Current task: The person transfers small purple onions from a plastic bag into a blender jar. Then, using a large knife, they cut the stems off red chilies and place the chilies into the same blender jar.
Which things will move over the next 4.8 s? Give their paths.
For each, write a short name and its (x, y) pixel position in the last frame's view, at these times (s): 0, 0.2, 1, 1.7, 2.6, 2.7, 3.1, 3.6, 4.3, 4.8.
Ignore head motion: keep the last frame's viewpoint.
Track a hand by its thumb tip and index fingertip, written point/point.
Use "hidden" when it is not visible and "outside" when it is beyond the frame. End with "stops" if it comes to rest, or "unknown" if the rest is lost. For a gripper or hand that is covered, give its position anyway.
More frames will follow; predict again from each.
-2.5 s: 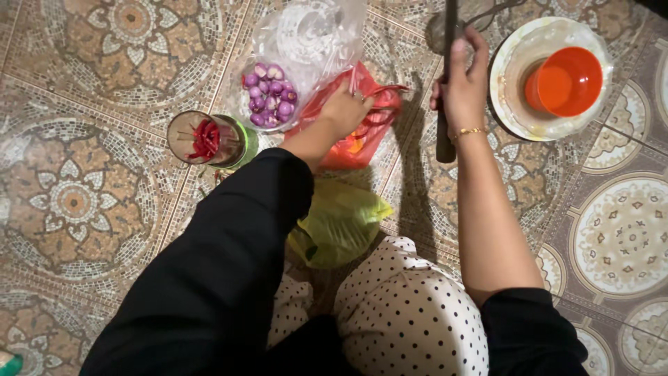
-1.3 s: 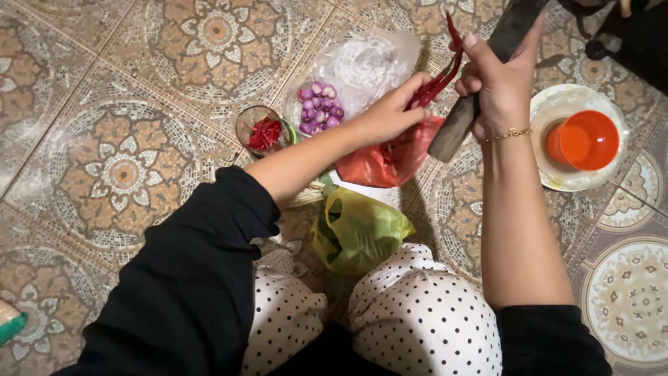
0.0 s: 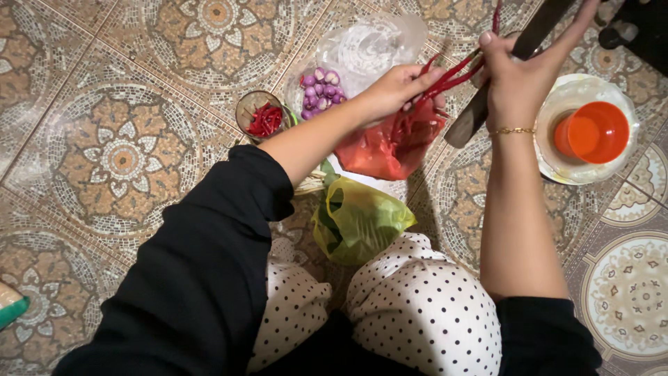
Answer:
large dark knife: (527, 44) (535, 48) (474, 58) (453, 49) (445, 45) (451, 45) (414, 57) (466, 43) (456, 37) (408, 36)
bunch of long red chilies: (444, 80) (431, 82) (398, 62) (372, 46) (396, 65) (390, 62) (361, 44) (384, 55) (405, 67) (289, 47)
left hand: (435, 80)/(446, 80) (420, 67)/(427, 65) (402, 58)/(411, 50) (367, 35)/(377, 33) (395, 38)/(407, 44) (382, 35)/(395, 40) (351, 22)/(362, 24) (386, 28)/(391, 40) (412, 58)/(424, 66) (258, 18)/(271, 34)
right hand: (493, 54)/outside (503, 55)/(608, 16) (423, 67)/(513, 33) (413, 88)/(482, 44) (410, 84)/(492, 18) (407, 84)/(493, 21) (398, 109)/(453, 28) (438, 66)/(513, 9) (431, 67)/outside (430, 37)/(399, 89)

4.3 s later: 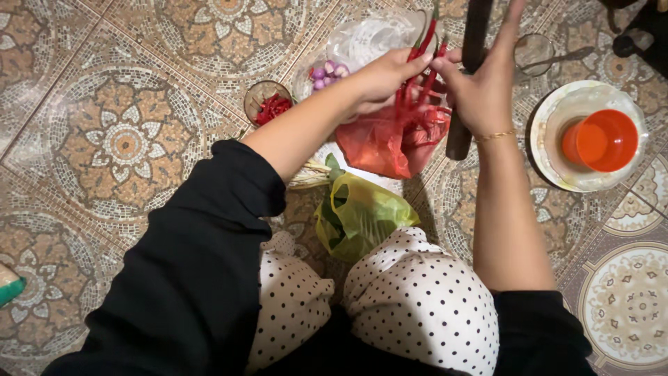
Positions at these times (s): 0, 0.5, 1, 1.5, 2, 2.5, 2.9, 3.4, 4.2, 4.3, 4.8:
large dark knife: (476, 37) (429, 33) (264, 72) (236, 99) (269, 107) (251, 101) (259, 95) (260, 100) (269, 111) (267, 105) (263, 107)
bunch of long red chilies: (421, 65) (303, 36) (253, 109) (254, 136) (238, 143) (264, 133) (264, 118) (266, 126) (262, 129) (260, 128) (253, 120)
left hand: (429, 55)/(440, 65) (273, 4)/(285, 21) (217, 98)/(237, 112) (239, 124)/(259, 128) (223, 140)/(241, 139) (273, 134)/(271, 122) (240, 130)/(255, 125) (274, 145)/(272, 134) (258, 139)/(268, 156) (252, 137)/(263, 156) (265, 132)/(264, 138)
right hand: (447, 66)/(532, 2) (452, 35)/(414, 87) (288, 75)/(276, 111) (274, 117)/(267, 96) (289, 110)/(296, 115) (285, 108)/(293, 146) (284, 98)/(286, 126) (283, 99)/(282, 132) (283, 122)/(284, 108) (283, 115)/(286, 106) (288, 106)/(301, 143)

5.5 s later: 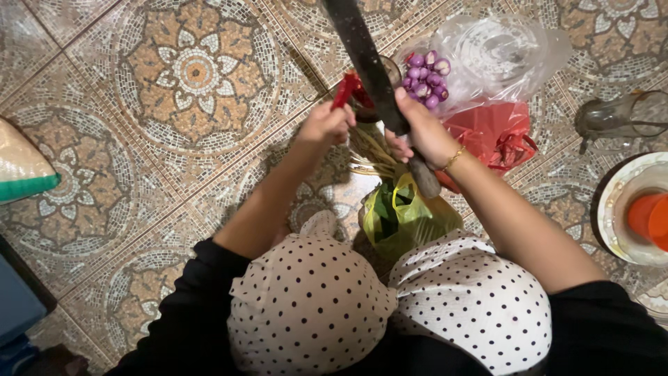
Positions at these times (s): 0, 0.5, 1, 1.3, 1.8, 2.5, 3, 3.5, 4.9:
large dark knife: (374, 73) (367, 81) (398, 72) (395, 73) (384, 75) (343, 76) (384, 77) (355, 74) (380, 75)
bunch of long red chilies: (342, 94) (357, 110) (331, 127) hidden hidden hidden hidden hidden hidden
single long red chili: hidden hidden hidden hidden (362, 90) (356, 86) (327, 64) (372, 95) (349, 98)
left hand: (350, 113)/(347, 121) (364, 123)/(360, 130) (321, 143)/(320, 153) (321, 94)/(321, 82) (359, 96)/(362, 103) (353, 90)/(360, 101) (307, 69)/(324, 78) (364, 87)/(371, 92) (355, 100)/(356, 113)
right hand: (400, 93)/(390, 117) (397, 90)/(379, 130) (417, 73)/(397, 100) (415, 76)/(394, 100) (405, 83)/(386, 100) (371, 100)/(366, 69) (406, 82)/(392, 105) (386, 99)/(377, 91) (398, 88)/(393, 97)

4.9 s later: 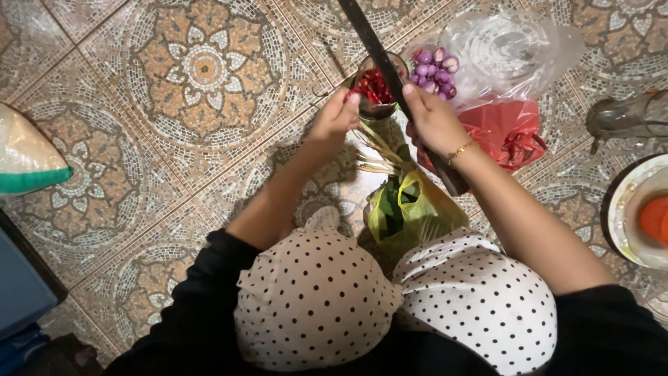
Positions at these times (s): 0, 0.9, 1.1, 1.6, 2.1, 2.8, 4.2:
large dark knife: (386, 69) (389, 77) (384, 74) (391, 76) (538, 75) (587, 110) (649, 164)
red plastic bag: (498, 134) (498, 134) (498, 134) (498, 134) (498, 134) (540, 129) (532, 146)
single long red chili: (355, 92) (368, 83) (370, 82) hidden hidden hidden hidden
bunch of long red chilies: hidden hidden hidden hidden hidden (516, 125) (549, 149)
left hand: (360, 94)/(361, 108) (368, 92)/(367, 103) (371, 91)/(371, 103) (317, 125)/(318, 122) (425, 171)/(434, 157) (500, 111)/(526, 92) (526, 152)/(544, 135)
right hand: (404, 83)/(399, 92) (410, 82)/(401, 112) (399, 87)/(387, 77) (406, 88)/(406, 67) (527, 79)/(542, 62) (528, 153)/(601, 153) (585, 170)/(660, 181)

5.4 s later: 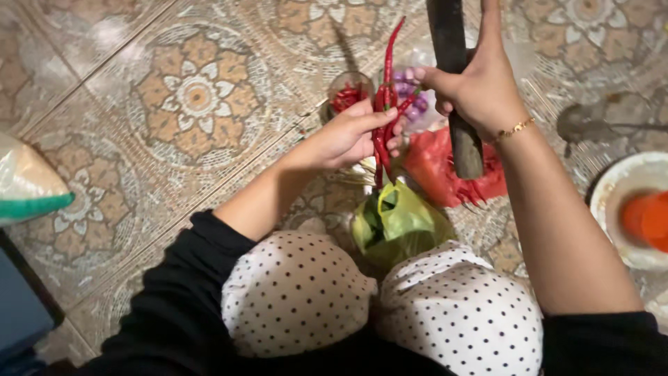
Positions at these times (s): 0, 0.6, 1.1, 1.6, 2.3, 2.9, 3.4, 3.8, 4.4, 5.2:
large dark knife: (449, 42) (495, 24) (428, 37) (389, 28) (393, 49) (407, 51) (406, 49) (404, 46) (391, 59) (407, 49)
bunch of long red chilies: (384, 115) (342, 107) (321, 124) (327, 130) (330, 123) (343, 110) (348, 106) (351, 130) (354, 134) (339, 96)
left hand: (392, 111)/(405, 107) (347, 99)/(362, 99) (340, 124)/(355, 128) (348, 131)/(356, 145) (346, 104)/(341, 121) (329, 72)/(353, 85) (354, 81)/(364, 89) (373, 105)/(383, 110) (383, 122)/(388, 103) (328, 67)/(338, 69)
right hand: (422, 73)/outside (459, 46)/outside (414, 88)/outside (373, 100)/outside (372, 101)/(396, 27) (375, 92)/(410, 27) (376, 85)/(422, 14) (379, 80)/(433, 5) (372, 99)/(424, 6) (405, 52)/(417, 25)

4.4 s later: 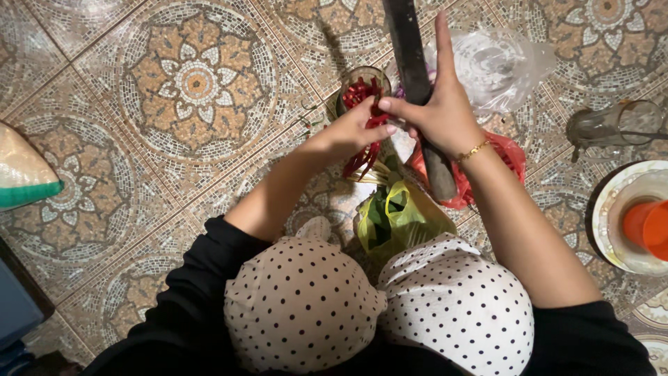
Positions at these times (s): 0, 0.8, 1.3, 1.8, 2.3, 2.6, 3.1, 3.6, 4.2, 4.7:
large dark knife: (411, 63) (428, 53) (429, 43) (367, 67) (408, 59) (431, 53) (430, 57) (411, 57) (407, 31) (367, 71)
bunch of long red chilies: (367, 138) (352, 96) (334, 79) (342, 86) (333, 93) (360, 118) (351, 121) (352, 129) (325, 65) (344, 85)
left hand: (397, 127)/(401, 105) (341, 65)/(352, 68) (300, 64)/(325, 53) (322, 65)/(330, 62) (321, 59)/(322, 61) (372, 94)/(380, 93) (365, 95)/(374, 103) (370, 86)/(384, 93) (296, 48)/(302, 47) (323, 69)/(332, 68)
right hand: (388, 103)/(452, 11) (427, 57)/(439, 28) (442, 55)/(422, 48) (369, 112)/(392, 38) (397, 96)/(430, 25) (404, 86)/(455, 10) (393, 90)/(444, 1) (385, 87)/(429, 7) (413, 79)/(435, 15) (393, 81)/(380, 140)

